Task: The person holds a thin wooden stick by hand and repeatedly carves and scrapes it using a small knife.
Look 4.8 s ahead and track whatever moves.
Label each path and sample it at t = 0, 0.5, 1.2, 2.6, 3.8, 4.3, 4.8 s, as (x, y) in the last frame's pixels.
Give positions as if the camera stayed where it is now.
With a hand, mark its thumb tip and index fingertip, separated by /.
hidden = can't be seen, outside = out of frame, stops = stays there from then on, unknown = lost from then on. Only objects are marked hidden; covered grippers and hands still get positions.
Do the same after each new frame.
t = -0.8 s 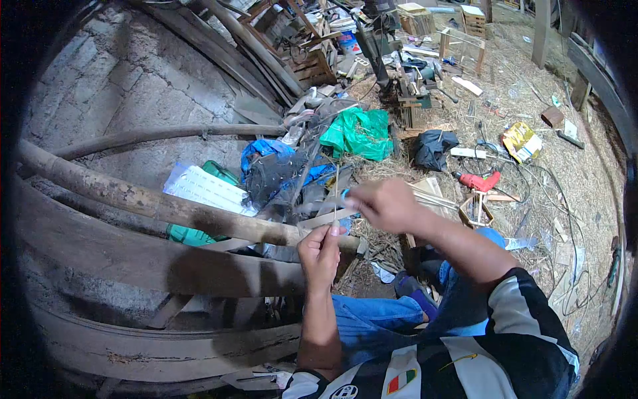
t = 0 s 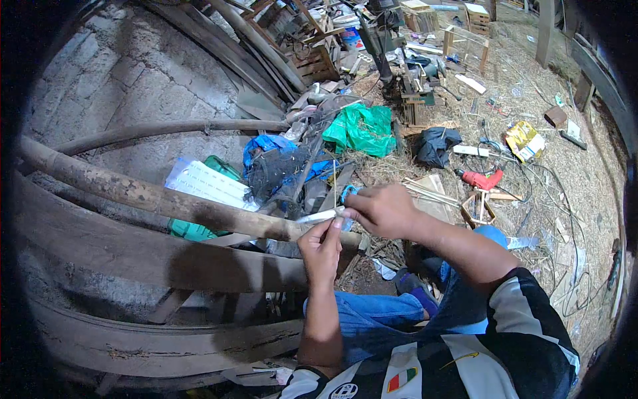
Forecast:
thin wooden stick: (335, 195) (336, 203) (345, 204) (333, 218) (339, 234) (349, 236) (336, 242)
small knife with blue handle: (334, 212) (348, 179) (341, 191) (335, 200) (351, 193) (357, 188) (350, 170)
left hand: (338, 221)/(341, 220) (338, 224)/(341, 223) (345, 225)/(346, 223) (336, 220)/(336, 213) (340, 225)/(344, 219) (346, 224)/(357, 220) (331, 230)/(343, 226)
right hand: (350, 211)/(358, 204) (358, 185)/(363, 182) (353, 198)/(359, 194) (352, 201)/(363, 196) (350, 193)/(364, 195) (349, 190)/(358, 202) (364, 175)/(379, 176)

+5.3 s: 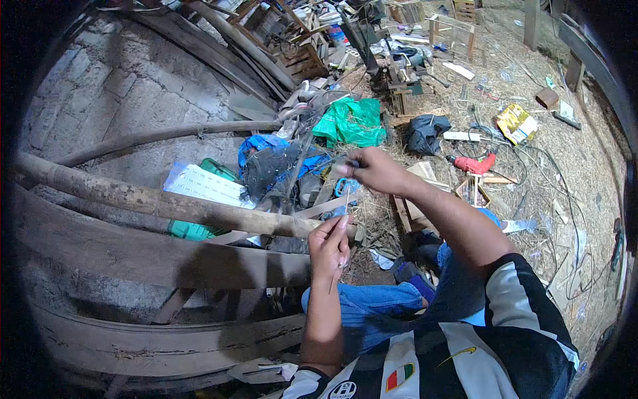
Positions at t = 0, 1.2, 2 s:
thin wooden stick: (342, 234) (333, 251) (333, 257)
small knife with blue handle: (344, 165) (327, 227) (343, 184)
left hand: (343, 220)/(351, 217) (332, 237)/(333, 228) (333, 245)/(331, 238)
right hand: (337, 173)/(349, 174) (339, 226)/(351, 218) (350, 186)/(364, 181)

